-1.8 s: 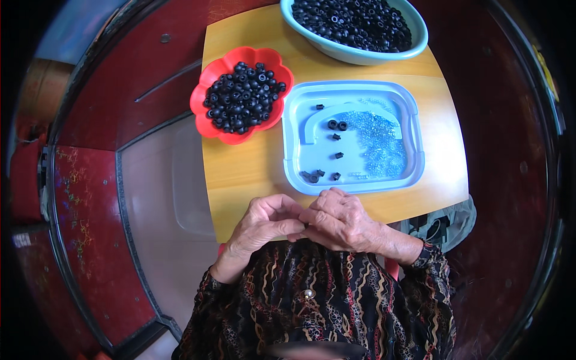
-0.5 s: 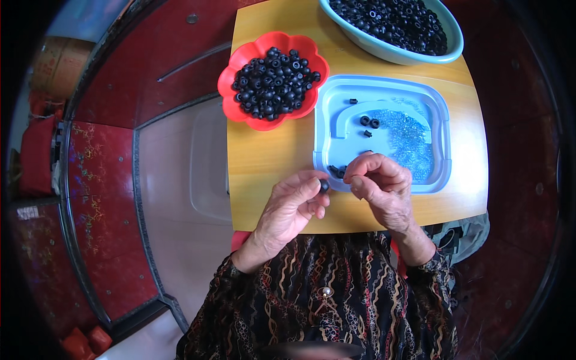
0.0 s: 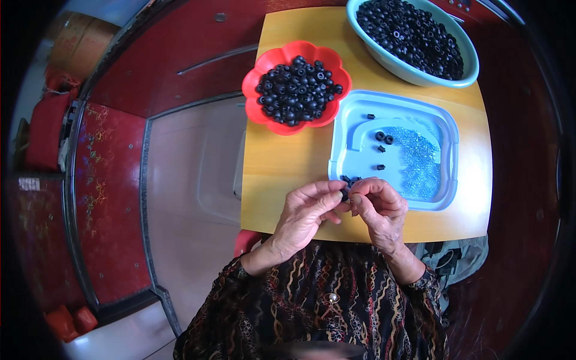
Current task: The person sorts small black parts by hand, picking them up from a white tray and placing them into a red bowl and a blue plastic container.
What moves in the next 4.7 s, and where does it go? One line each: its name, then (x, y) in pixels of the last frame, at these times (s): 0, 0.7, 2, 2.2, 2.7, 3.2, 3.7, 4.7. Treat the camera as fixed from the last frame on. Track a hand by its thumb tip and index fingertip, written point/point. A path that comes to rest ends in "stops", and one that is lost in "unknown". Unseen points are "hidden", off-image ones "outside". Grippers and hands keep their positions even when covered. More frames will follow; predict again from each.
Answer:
round black plastic cap: (344, 193) (338, 195) (338, 207) (338, 212) (330, 206) (338, 206) (340, 211) (338, 207)
small black plastic insert: (381, 167) (381, 167) (381, 167) (381, 167) (371, 178) (358, 191) (348, 198) (349, 203)
left hand: (337, 192)/(344, 181) (333, 198)/(338, 187) (336, 211)/(336, 197) (335, 215)/(337, 201) (325, 212)/(329, 197) (334, 212)/(336, 197) (335, 217)/(338, 201) (338, 218)/(333, 200)
right hand: (357, 196)/(359, 192) (363, 187)/(361, 184) (349, 212)/(350, 199) (351, 218)/(350, 205) (388, 173)/(385, 164) (366, 189)/(363, 182) (356, 199)/(351, 190) (355, 208)/(356, 193)

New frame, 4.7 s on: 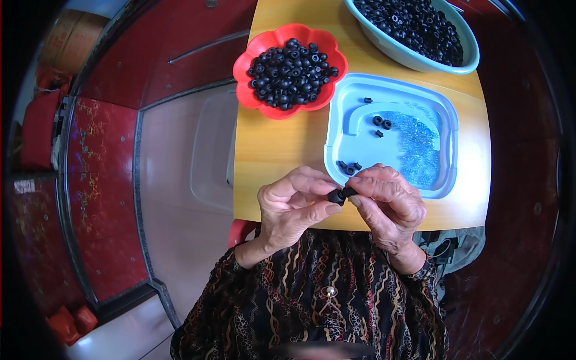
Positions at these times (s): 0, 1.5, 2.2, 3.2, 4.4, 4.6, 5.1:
round black plastic cap: (336, 196) (329, 197) (327, 188) (329, 184) stops
small black plastic insert: (348, 192) (340, 192) (335, 185) (339, 178) (336, 177) (338, 177) (342, 176)
left hand: (336, 208)/(331, 188) (334, 204)/(324, 189) (332, 197)/(323, 183) (330, 191)/(324, 180) (331, 189)/(327, 180) (332, 190)/(326, 179) (330, 185)/(329, 174)
right hand: (354, 198)/(356, 182) (348, 194)/(352, 183) (345, 189)/(346, 180) (348, 181)/(355, 179) (342, 183)/(348, 180) (345, 181)/(352, 178) (351, 180)/(350, 169)

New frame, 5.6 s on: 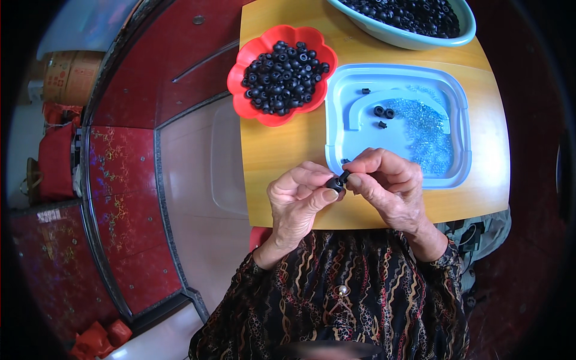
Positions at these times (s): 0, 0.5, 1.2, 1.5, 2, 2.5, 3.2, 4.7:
round black plastic cap: (334, 185) (334, 186) (336, 193) (336, 197) (334, 193) (333, 187) (334, 182) (342, 188)
small black plastic insert: (345, 175) (342, 180) (344, 187) (343, 192) (339, 188) (340, 181) (339, 178) (348, 181)
left hand: (334, 191)/(328, 180) (335, 195)/(327, 180) (337, 200)/(329, 187) (336, 204)/(329, 192) (334, 200)/(327, 187) (332, 193)/(325, 183) (335, 187)/(330, 178) (339, 193)/(338, 178)
right hand: (355, 175)/(353, 172) (353, 181)/(353, 173) (358, 189)/(359, 183) (358, 190)/(363, 188) (349, 192)/(359, 188) (349, 186)/(353, 180) (345, 181)/(350, 177) (359, 181)/(357, 176)

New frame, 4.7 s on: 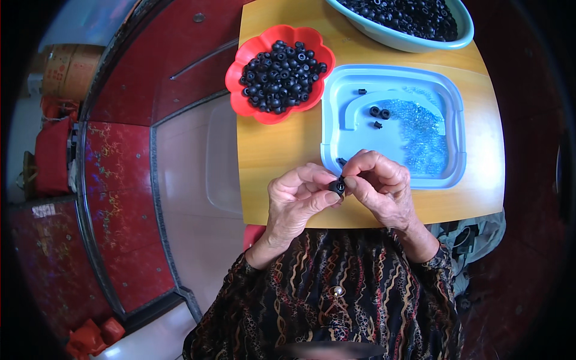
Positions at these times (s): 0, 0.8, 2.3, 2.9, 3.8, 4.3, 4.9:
round black plastic cap: (337, 187) (334, 187) (332, 188) (332, 188) (327, 193) (331, 195) (333, 192)
left hand: (334, 193)/(333, 177) (335, 196)/(330, 179) (335, 197)/(326, 182) (335, 197)/(326, 181) (331, 200)/(320, 188) (334, 202)/(322, 191) (336, 199)/(324, 191)
right hand: (354, 180)/(352, 176) (356, 186)/(361, 175) (349, 187)/(352, 180) (348, 186)/(351, 178) (343, 192)/(350, 188) (351, 189)/(353, 187) (352, 191)/(357, 187)

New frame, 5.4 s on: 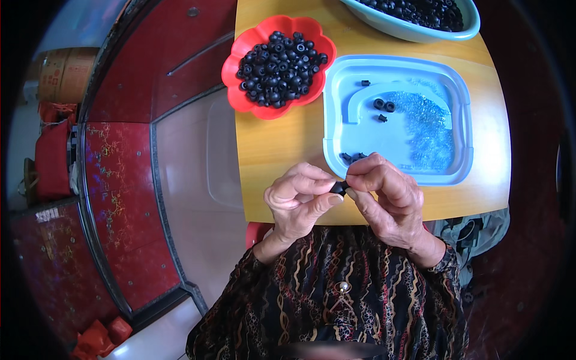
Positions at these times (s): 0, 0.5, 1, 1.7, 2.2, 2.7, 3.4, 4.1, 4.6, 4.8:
round black plastic cap: (337, 189) (337, 180) (340, 180) (341, 183) (345, 175) (343, 175) (346, 188) (345, 183) (345, 179) (346, 176)
small black plastic insert: (345, 185) (345, 176) (348, 173) (348, 179) (350, 171) (348, 170) (348, 181) hidden hidden hidden
left hand: (342, 195)/(330, 187) (339, 188)/(330, 178) (341, 186)/(332, 177) (341, 189)/(334, 181) (341, 178)/(340, 172) (333, 172)/(341, 166) (333, 182)/(341, 178) (336, 179)/(344, 169) (338, 169)/(345, 165) (339, 166)/(346, 163)
right hand: (355, 189)/(360, 183) (353, 182)/(359, 175) (355, 177)/(360, 171) (354, 186)/(360, 179) (343, 182)/(358, 168) (341, 181)/(354, 167) (341, 194)/(357, 179) (341, 186)/(354, 175) (342, 180)/(351, 171) (342, 176)/(351, 166)

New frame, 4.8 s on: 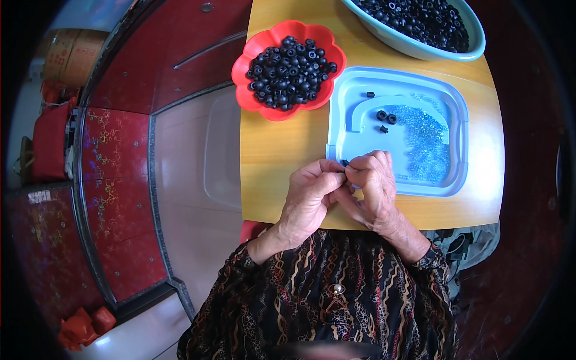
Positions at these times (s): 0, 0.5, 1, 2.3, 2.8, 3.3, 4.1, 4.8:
round black plastic cap: (347, 181) (349, 178) (344, 192) (316, 195) (330, 199) (335, 197) stops
small black plastic insert: (384, 130) (384, 130) (384, 130) (349, 178) (341, 192) stops
left hand: (340, 171)/(347, 168) (339, 174)/(349, 168) (337, 190)/(346, 182) (309, 198)/(316, 183) (326, 208)/(326, 189) (332, 210)/(331, 189) (338, 201)/(330, 184) (334, 202)/(328, 186)
right hand: (342, 181)/(352, 172) (342, 184)/(358, 168) (352, 193)/(360, 186) (360, 174)/(356, 166) (350, 194)/(350, 182) (352, 190)/(350, 179) (351, 187)/(351, 178) (352, 190)/(354, 181)

